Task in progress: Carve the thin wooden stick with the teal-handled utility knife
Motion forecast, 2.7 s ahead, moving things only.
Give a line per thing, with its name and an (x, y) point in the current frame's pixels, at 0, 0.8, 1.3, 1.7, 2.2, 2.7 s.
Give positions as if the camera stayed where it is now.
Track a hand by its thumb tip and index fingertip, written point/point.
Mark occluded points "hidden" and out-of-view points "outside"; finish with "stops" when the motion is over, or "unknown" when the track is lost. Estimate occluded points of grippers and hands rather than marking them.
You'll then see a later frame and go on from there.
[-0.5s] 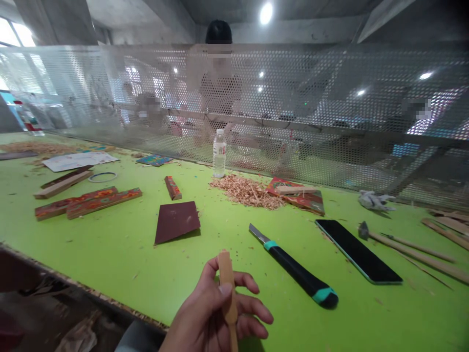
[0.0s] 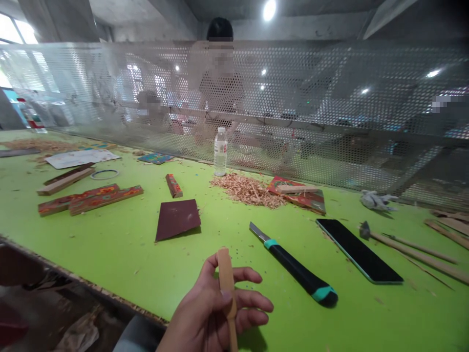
thin wooden stick: (229, 296) (235, 291) (235, 289) (233, 284) (236, 292) (235, 277)
left hand: (239, 295)/(235, 266) (244, 285)/(230, 253) (239, 287)/(235, 251) (234, 289)/(240, 251) (238, 290)/(241, 255) (263, 278)/(247, 268)

